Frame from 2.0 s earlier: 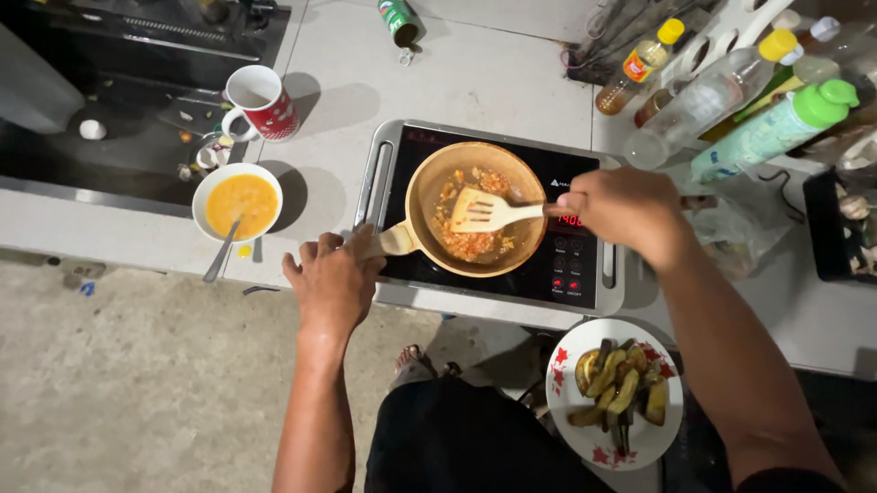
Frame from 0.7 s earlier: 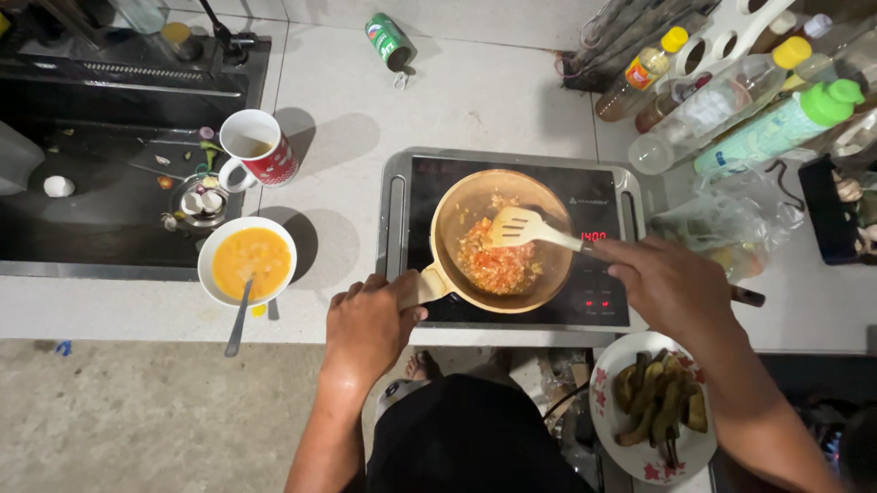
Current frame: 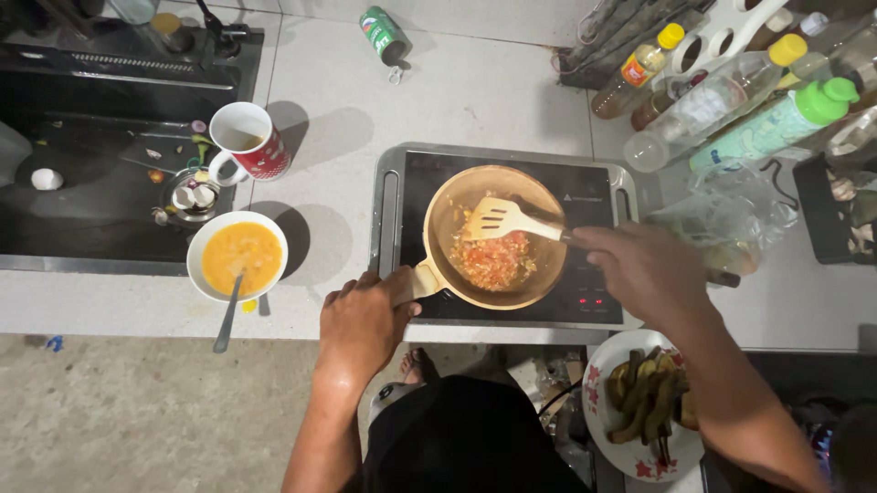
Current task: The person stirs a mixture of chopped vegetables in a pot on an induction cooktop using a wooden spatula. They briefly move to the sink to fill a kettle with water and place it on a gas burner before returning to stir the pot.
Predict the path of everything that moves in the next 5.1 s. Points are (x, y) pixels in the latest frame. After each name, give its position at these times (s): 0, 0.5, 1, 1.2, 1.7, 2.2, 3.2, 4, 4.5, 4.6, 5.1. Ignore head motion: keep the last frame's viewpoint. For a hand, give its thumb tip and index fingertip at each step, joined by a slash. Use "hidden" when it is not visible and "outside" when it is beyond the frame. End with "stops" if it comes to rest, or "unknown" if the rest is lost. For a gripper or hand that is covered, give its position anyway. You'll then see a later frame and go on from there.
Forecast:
cream slotted spatula with wooden handle: (567, 237) (570, 232) (565, 238) (566, 220) (547, 216) (562, 229) (552, 231) (530, 234) (584, 183) (595, 202) (541, 217)
right hand: (593, 257)/(582, 232) (598, 253)/(586, 228) (591, 255)/(578, 233) (591, 243)/(577, 221) (582, 226)/(546, 220) (586, 239)/(578, 236) (567, 230)/(594, 227) (547, 223)/(558, 220) (613, 174)/(624, 180) (618, 190)/(631, 197) (556, 205)/(576, 209)

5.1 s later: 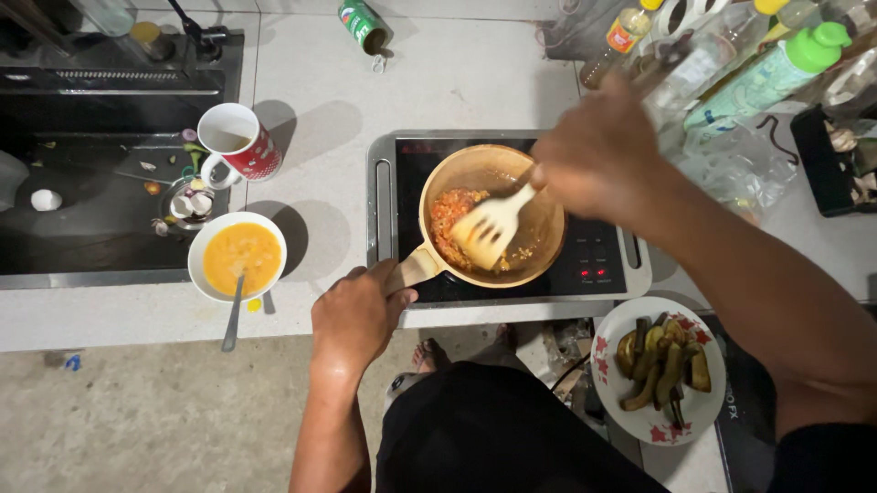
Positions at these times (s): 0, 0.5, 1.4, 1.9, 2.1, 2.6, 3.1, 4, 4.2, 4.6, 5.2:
cream slotted spatula with wooden handle: (534, 185) (533, 203) (588, 170) (536, 182) (509, 198) (519, 184) (534, 191) (517, 189) (547, 174) (594, 165) (609, 224)
right hand: (548, 171)/(569, 174) (537, 178)/(551, 176) (607, 152)/(622, 159) (533, 179)/(565, 182) (519, 181)/(544, 184) (531, 174)/(560, 172) (537, 182)/(566, 182) (525, 182)/(553, 186) (554, 171)/(584, 175) (613, 173)/(631, 162) (646, 231)/(620, 217)

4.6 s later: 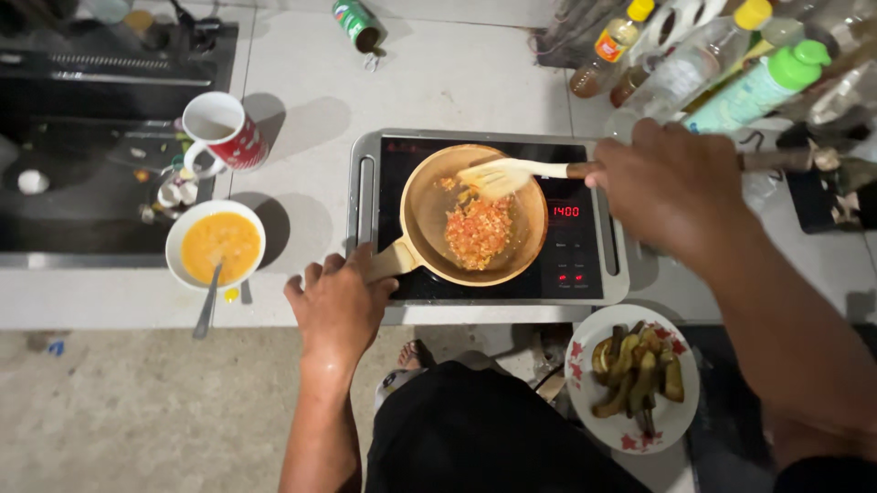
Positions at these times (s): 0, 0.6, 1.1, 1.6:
cream slotted spatula with wooden handle: (571, 170) (587, 229) (559, 256) (521, 229)
right hand: (589, 178)/(607, 169) (622, 238)/(598, 223) (595, 278)/(572, 246) (554, 255)/(537, 231)

